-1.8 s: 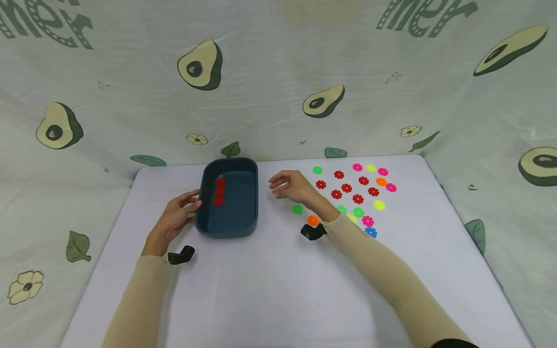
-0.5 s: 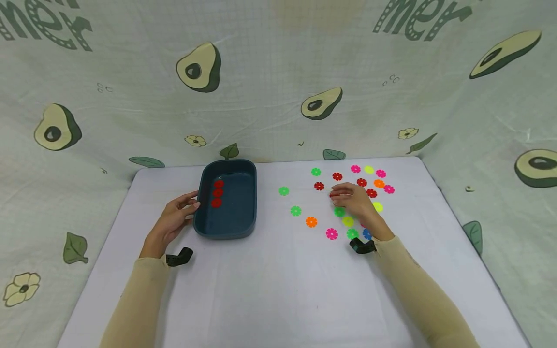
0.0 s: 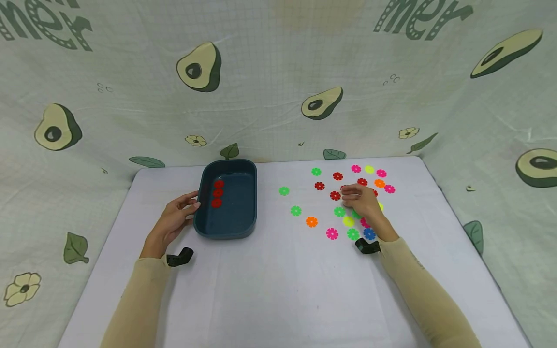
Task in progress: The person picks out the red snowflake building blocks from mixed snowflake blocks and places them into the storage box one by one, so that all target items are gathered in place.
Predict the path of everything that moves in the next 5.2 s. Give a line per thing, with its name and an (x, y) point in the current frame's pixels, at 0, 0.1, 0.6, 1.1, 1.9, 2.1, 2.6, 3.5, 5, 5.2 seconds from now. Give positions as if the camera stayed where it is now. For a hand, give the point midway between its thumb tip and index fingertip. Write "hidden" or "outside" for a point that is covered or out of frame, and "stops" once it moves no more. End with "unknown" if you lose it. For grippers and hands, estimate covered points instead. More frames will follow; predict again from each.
red snowflake block: (335, 195) (335, 195) (333, 195) (332, 195) (333, 196) (333, 196) (328, 201) (313, 214) (239, 204) (231, 203)
right hand: (345, 196) (345, 196) (339, 195) (336, 194) (336, 196) (337, 195) (334, 197) (318, 211) (240, 201) (231, 200)

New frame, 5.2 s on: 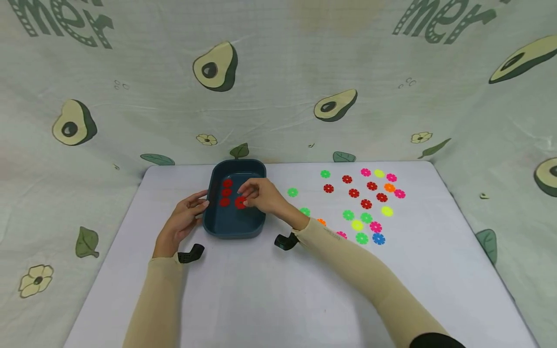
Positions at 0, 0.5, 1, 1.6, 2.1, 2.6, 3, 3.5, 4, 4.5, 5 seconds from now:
red snowflake block: (241, 203) (227, 201) (223, 205) (224, 211) stops
right hand: (241, 200) (227, 199) (224, 204) (224, 207) (224, 206) (228, 201) (259, 193) (305, 194) (342, 200) (364, 201) (372, 203)

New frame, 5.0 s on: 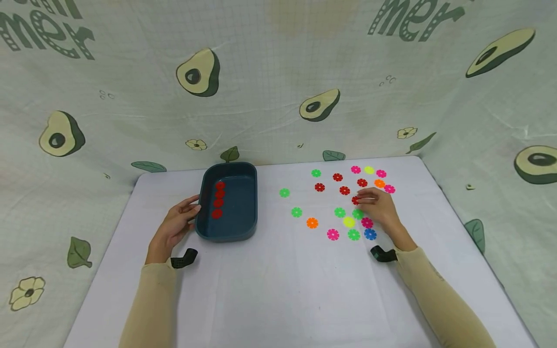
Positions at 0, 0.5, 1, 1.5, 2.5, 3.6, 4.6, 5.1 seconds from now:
red snowflake block: (356, 200) (356, 200) (356, 200) (356, 200) (352, 200) (292, 203) (237, 205) (220, 213)
right hand: (361, 200) (364, 200) (362, 200) (360, 200) (359, 197) (297, 200) (238, 201) (218, 210)

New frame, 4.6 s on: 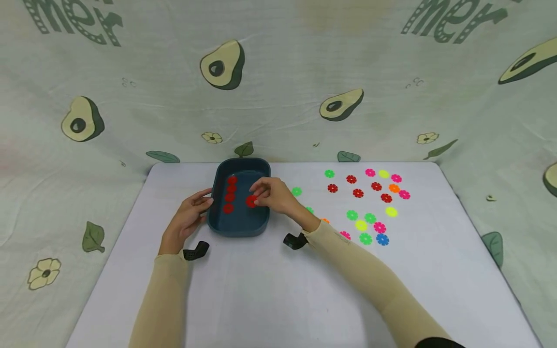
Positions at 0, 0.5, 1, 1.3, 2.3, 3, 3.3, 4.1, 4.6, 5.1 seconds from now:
red snowflake block: (252, 201) (233, 208) (225, 213) (226, 216) (227, 222) stops
right hand: (253, 198) (232, 205) (225, 211) (225, 213) (227, 212) (275, 196) (302, 191) (342, 187) (338, 187) (335, 187)

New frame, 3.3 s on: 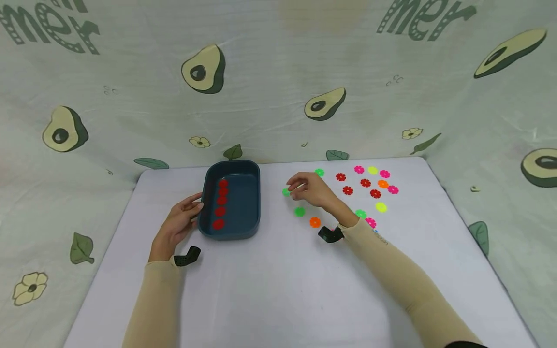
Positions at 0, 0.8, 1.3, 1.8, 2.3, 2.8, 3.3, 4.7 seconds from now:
red snowflake block: (321, 187) (321, 187) (322, 186) (321, 186) (321, 186) (321, 186) (322, 187) (287, 186)
right hand: (291, 191) (331, 186) (328, 185) (325, 185) (325, 186) (325, 186) (326, 187) (289, 184)

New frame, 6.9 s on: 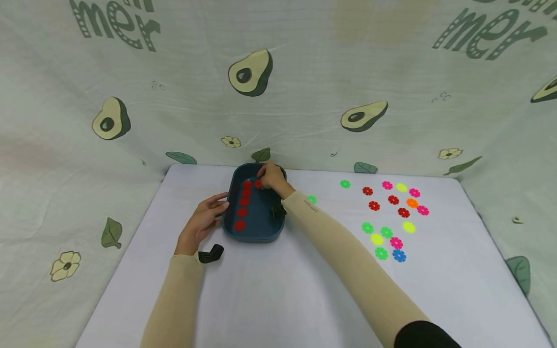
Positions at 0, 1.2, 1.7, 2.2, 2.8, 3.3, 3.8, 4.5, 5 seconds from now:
right hand: (259, 180) (267, 180) (303, 189) (350, 199) (383, 206) (384, 206) (380, 205) stops

